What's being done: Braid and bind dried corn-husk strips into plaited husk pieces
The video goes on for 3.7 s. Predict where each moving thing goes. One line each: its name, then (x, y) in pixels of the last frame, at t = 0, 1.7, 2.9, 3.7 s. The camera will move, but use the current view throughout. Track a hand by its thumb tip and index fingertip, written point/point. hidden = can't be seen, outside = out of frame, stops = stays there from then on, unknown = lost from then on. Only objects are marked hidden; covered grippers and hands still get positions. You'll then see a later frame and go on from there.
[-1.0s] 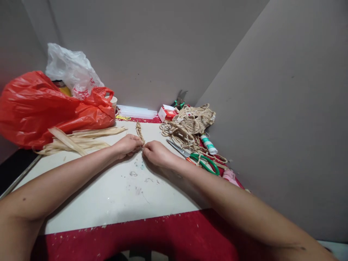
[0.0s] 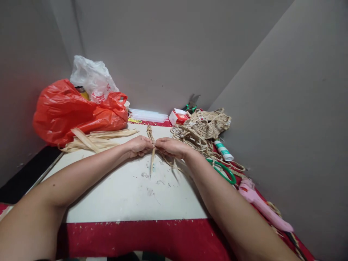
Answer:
wide corn-husk strip: (85, 140) hidden (147, 167) (132, 161)

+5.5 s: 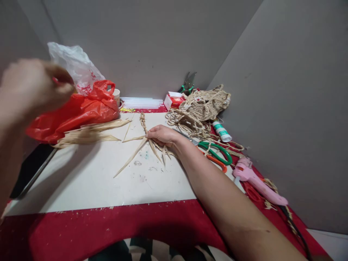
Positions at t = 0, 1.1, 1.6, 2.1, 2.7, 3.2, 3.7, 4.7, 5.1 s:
right hand: (145, 137)/(151, 139) (145, 132)/(146, 136) (143, 132)/(144, 137) (142, 134)/(142, 136) (142, 133)/(146, 133) (143, 132)/(142, 132) (143, 134)/(143, 125) (141, 129)/(142, 120) (146, 128)/(143, 119)

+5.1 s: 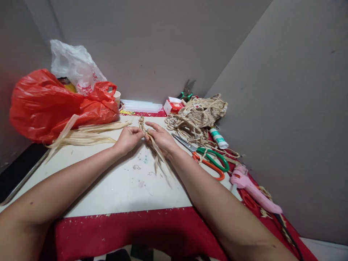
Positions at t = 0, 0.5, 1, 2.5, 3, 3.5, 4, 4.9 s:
long pale corn-husk strip: (63, 135) (63, 135) (63, 135) (63, 135) (63, 135) (63, 135) (63, 135) (57, 141)
left hand: (146, 134)/(147, 139) (143, 139)/(143, 145) (143, 138)/(141, 142) (146, 138)/(139, 140) (147, 136)/(141, 139) (139, 139)/(135, 145) (142, 148)/(142, 148) (77, 116)/(71, 119)
right hand: (147, 131)/(144, 123) (145, 140)/(141, 124) (148, 139)/(142, 136) (141, 135)/(148, 146) (143, 135)/(150, 141) (141, 140)/(142, 144) (141, 141)/(150, 142) (143, 139)/(143, 141)

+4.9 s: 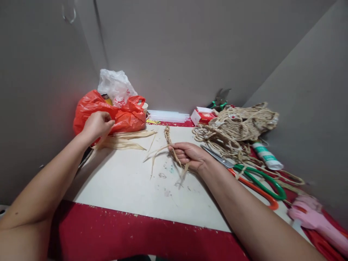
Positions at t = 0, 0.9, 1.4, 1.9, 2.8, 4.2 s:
long pale corn-husk strip: (100, 142) (165, 169) (163, 171) (163, 169) (165, 171) (159, 153)
left hand: (116, 123)/(111, 126) (173, 149)/(168, 149) (168, 153)/(164, 151) (169, 149)/(166, 150) (163, 142)/(156, 143) (142, 134)/(144, 132)
right hand: (171, 147)/(171, 149) (171, 146)/(179, 149) (166, 149)/(176, 153) (168, 148)/(176, 152) (166, 148)/(175, 154) (169, 146)/(169, 151)

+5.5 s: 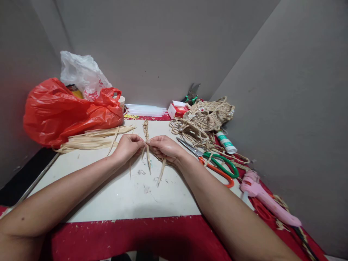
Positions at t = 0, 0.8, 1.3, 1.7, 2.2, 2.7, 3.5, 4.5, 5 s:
long pale corn-husk strip: (135, 154) (157, 170) (162, 167) hidden hidden hidden hidden hidden hidden
left hand: (146, 144)/(144, 145) (143, 141)/(145, 136) (146, 145)/(147, 147) (150, 145)/(144, 148) (147, 146)/(146, 150) (149, 147)/(143, 150) (148, 147)/(144, 147) (142, 147)/(140, 151) (150, 160)/(146, 165)
right hand: (145, 142)/(155, 147) (146, 144)/(156, 145) (148, 146)/(157, 147) (148, 146)/(153, 149) (155, 145)/(155, 150) (144, 158)/(144, 162) (142, 141)/(151, 148) (145, 146)/(146, 149) (146, 147)/(149, 148)

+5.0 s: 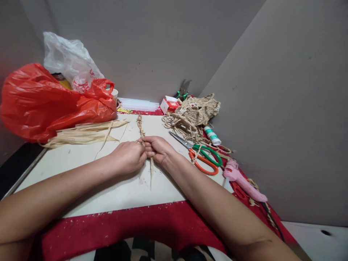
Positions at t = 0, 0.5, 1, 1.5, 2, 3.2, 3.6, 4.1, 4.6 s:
left hand: (145, 152)/(142, 157) (142, 138)/(141, 143) (143, 139)/(141, 145) (144, 139)/(135, 143) (146, 140)/(140, 142) (147, 157)/(144, 160) (144, 140)/(142, 145) (145, 143)/(142, 150) (143, 144)/(138, 149)
right hand: (140, 140)/(144, 141) (143, 139)/(143, 141) (146, 142)/(146, 147) (141, 149)/(139, 154) (148, 131)/(149, 140) (142, 144)/(145, 145) (142, 142)/(144, 145) (145, 145)/(143, 150) (146, 148)/(145, 155)

